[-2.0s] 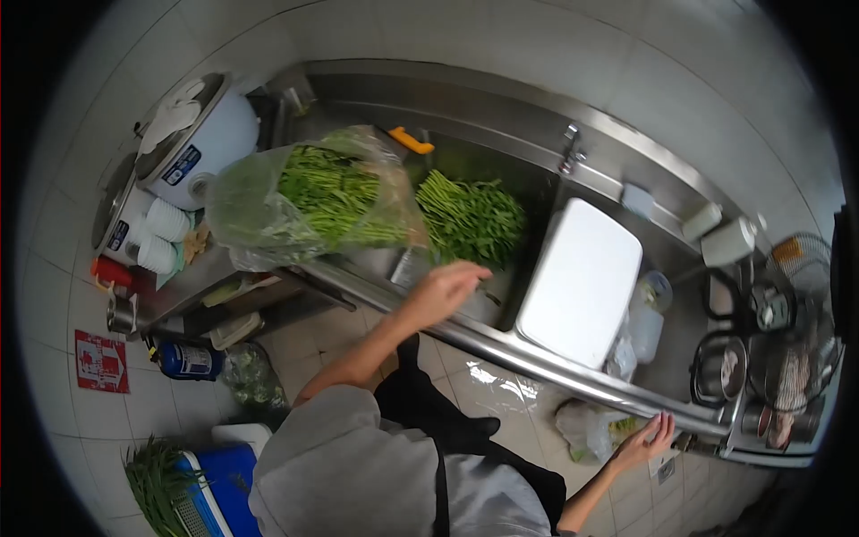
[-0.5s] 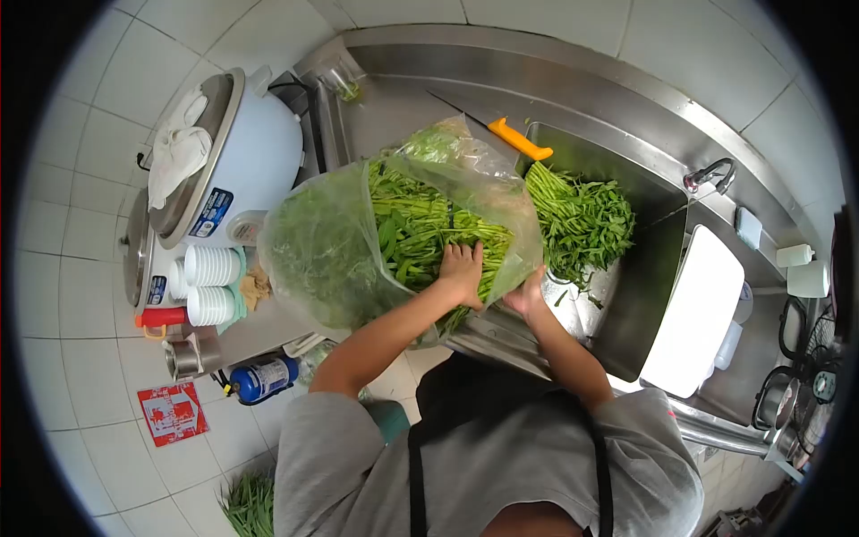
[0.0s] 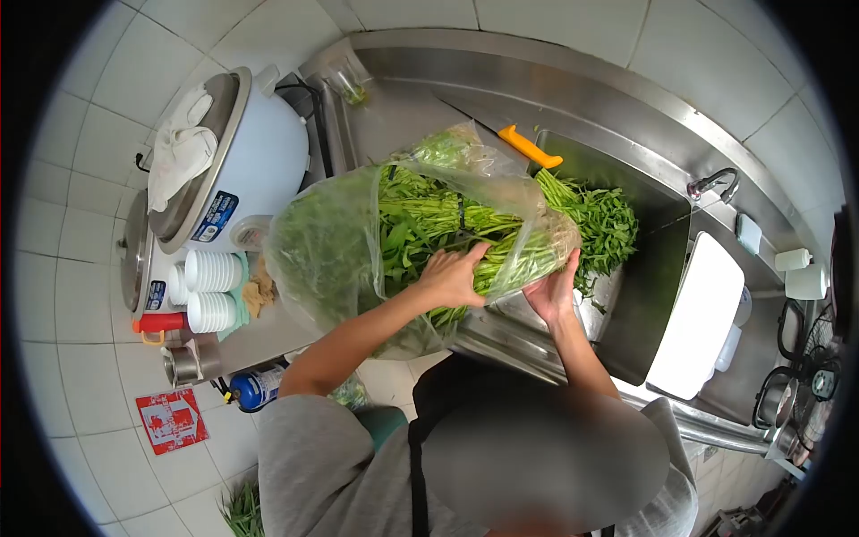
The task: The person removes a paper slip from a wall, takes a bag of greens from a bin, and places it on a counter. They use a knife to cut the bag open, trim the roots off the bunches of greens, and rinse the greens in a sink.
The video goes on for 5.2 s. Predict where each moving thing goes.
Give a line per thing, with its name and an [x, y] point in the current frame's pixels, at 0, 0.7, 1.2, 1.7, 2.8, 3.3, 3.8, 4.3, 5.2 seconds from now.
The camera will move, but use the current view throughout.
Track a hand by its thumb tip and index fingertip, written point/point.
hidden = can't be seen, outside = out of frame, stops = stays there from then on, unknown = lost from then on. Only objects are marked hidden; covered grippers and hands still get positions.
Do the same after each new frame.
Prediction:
knife with orange handle: [503, 133] [503, 133] [503, 133] [503, 133] [503, 133] [503, 133] [500, 129] [536, 130] [542, 286]
large clear plastic bag of greens: [413, 248] [409, 247] [405, 249] [410, 244] [400, 235] [395, 246] [393, 236] stops
bunch of leafy greens: [459, 242] [462, 251] [462, 245] [463, 246] [429, 187] [427, 191] [436, 190] [432, 184] [428, 191]
left hand: [479, 303]/[484, 244] [485, 314]/[478, 245] [483, 301]/[482, 246] [458, 273]/[462, 219] [432, 218]/[408, 185] [440, 228]/[417, 171] [443, 225]/[418, 176] [450, 219]/[417, 178] [435, 211]/[415, 185]
right hand: [582, 248]/[537, 234] [575, 261]/[536, 240] [566, 232]/[593, 218] [567, 235]/[564, 224] [487, 228]/[492, 221] [508, 232]/[491, 192] [542, 158]/[542, 138] [555, 148]/[564, 149] [577, 353]/[590, 328]

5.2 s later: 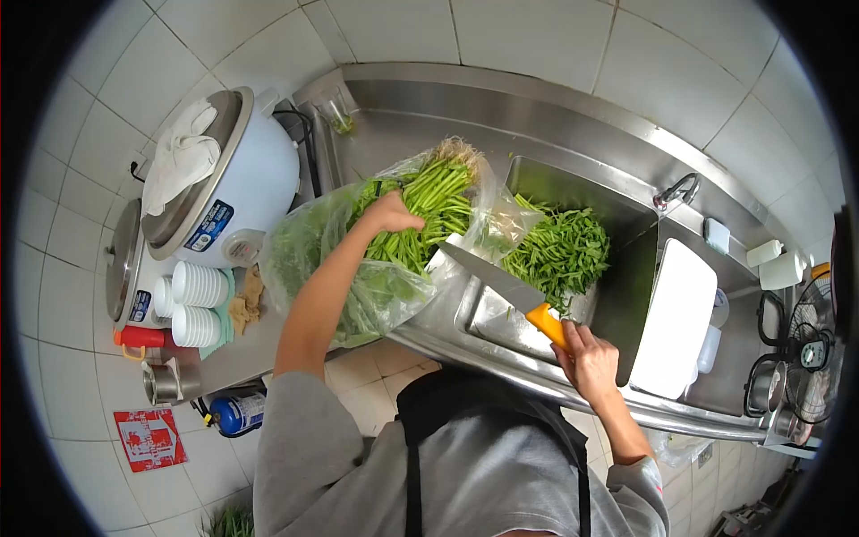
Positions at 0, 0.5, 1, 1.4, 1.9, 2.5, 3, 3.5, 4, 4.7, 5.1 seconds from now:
knife with orange handle: [521, 297] [515, 278] [552, 303] [479, 237] [467, 229] [493, 260] [528, 193] [460, 223] [493, 214] [457, 142] [457, 142]
bunch of leafy greens: [415, 205] [413, 197] [416, 197] [421, 205] [418, 207] [414, 216] [406, 222] [410, 223] stops
left hand: [420, 227]/[400, 205] [423, 227]/[402, 197] [432, 224]/[409, 192] [436, 236]/[413, 206] [435, 242]/[421, 218] [434, 245]/[421, 215] [413, 220]/[375, 194] [428, 224]/[395, 190] [420, 223]/[389, 191] [425, 230]/[398, 197] [425, 230]/[410, 200]
right hand: [558, 348]/[569, 322] [545, 330]/[558, 306] [585, 343]/[593, 321] [516, 282]/[515, 255] [493, 256]/[490, 235] [526, 294]/[522, 266] [571, 228]/[566, 210] [479, 272]/[486, 244] [517, 262]/[520, 237] [452, 236]/[453, 231] [443, 218]/[444, 211]

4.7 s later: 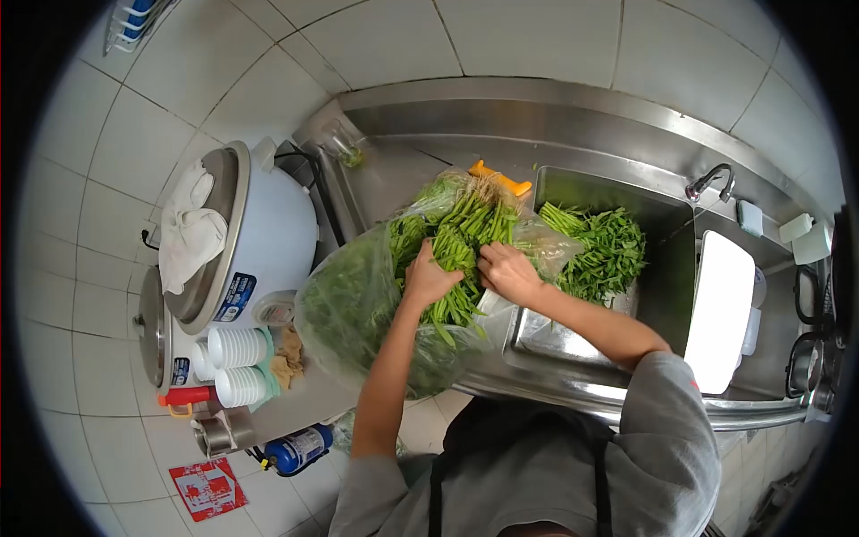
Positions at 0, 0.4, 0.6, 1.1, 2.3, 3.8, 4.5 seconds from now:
bunch of leafy greens: [443, 268] [445, 266] [434, 261] [409, 161] [573, 309] stops
left hand: [461, 275]/[425, 240] [460, 277]/[439, 244] [452, 267]/[430, 237] [450, 129]/[438, 93] [467, 303]/[458, 281] [446, 263]/[441, 243] [504, 313]/[510, 290]
right hand: [489, 276]/[490, 270] [477, 259]/[477, 251] [465, 253]/[459, 231] [505, 55]/[427, 93] [501, 227]/[449, 217] [550, 230]/[534, 212] [470, 228]/[442, 211]

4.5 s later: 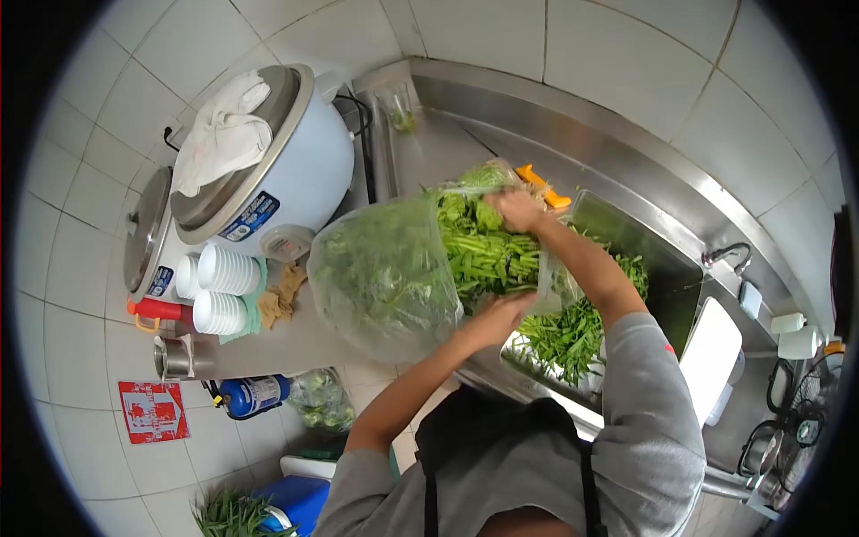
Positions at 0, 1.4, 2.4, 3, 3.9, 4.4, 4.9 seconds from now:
knife with orange handle: [519, 170] [519, 170] [519, 170] [541, 168] [518, 324] [515, 308] [524, 302]
bunch of leafy greens: [481, 258] [481, 258] [481, 258] [484, 236] [480, 256] [476, 257] [477, 247]
left hand: [522, 312]/[533, 292] [715, 456]/[730, 412] [488, 265]/[490, 231] [516, 266]/[525, 241] [478, 290]/[470, 241] [478, 287]/[468, 243] [472, 268]/[463, 234]

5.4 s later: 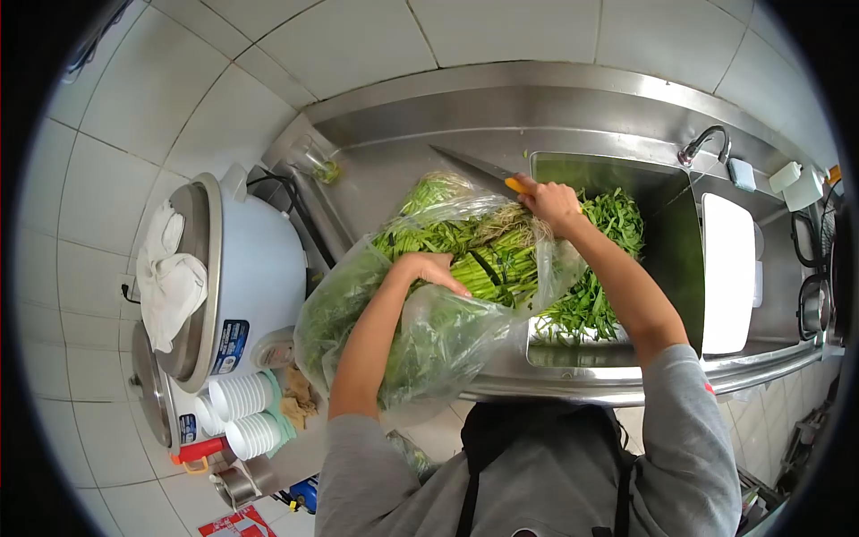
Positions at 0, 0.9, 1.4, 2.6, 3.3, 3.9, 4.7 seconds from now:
knife with orange handle: [502, 181] [496, 158] [496, 158] [496, 158] [496, 158] [496, 158] [479, 158]
bunch of leafy greens: [440, 271] [439, 271] [407, 243] [615, 217] [604, 224] stops
left hand: [466, 296]/[444, 254] [444, 286]/[442, 264] [407, 253]/[391, 209] [643, 238]/[600, 230] [597, 319]/[599, 303] [486, 266]/[476, 255] [414, 262]/[408, 254]
right hand: [523, 195]/[518, 172] [451, 299]/[455, 292] [397, 276]/[416, 201] [588, 189]/[579, 153] [567, 315]/[560, 297] [573, 202]/[566, 196] [519, 176]/[509, 165]

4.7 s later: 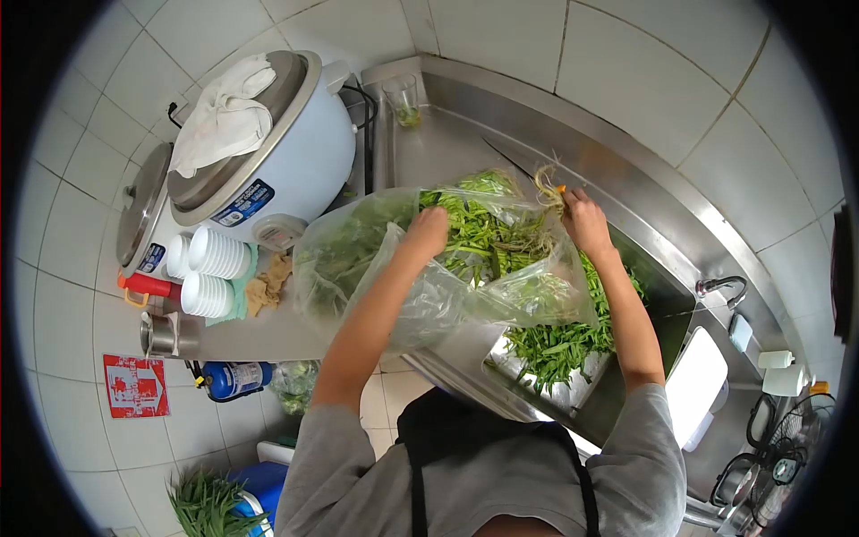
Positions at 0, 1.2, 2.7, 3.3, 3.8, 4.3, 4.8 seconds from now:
knife with orange handle: [542, 183] [600, 199] [533, 275] [523, 286] [506, 270] [492, 258] [479, 256]
bunch of leafy greens: [456, 222] [443, 227] [436, 215] [445, 229] [445, 241] [447, 242] [436, 237]
left hand: [443, 229]/[442, 220] [441, 227]/[448, 200] [437, 232]/[415, 185] [449, 251]/[433, 201] [449, 257]/[435, 221] [455, 258]/[443, 222] [445, 252]/[436, 213]
right hand: [566, 215]/[563, 201] [624, 223]/[622, 230] [549, 312]/[561, 293] [546, 331]/[547, 302] [521, 300]/[524, 276] [497, 287]/[509, 258] [478, 285]/[492, 256]

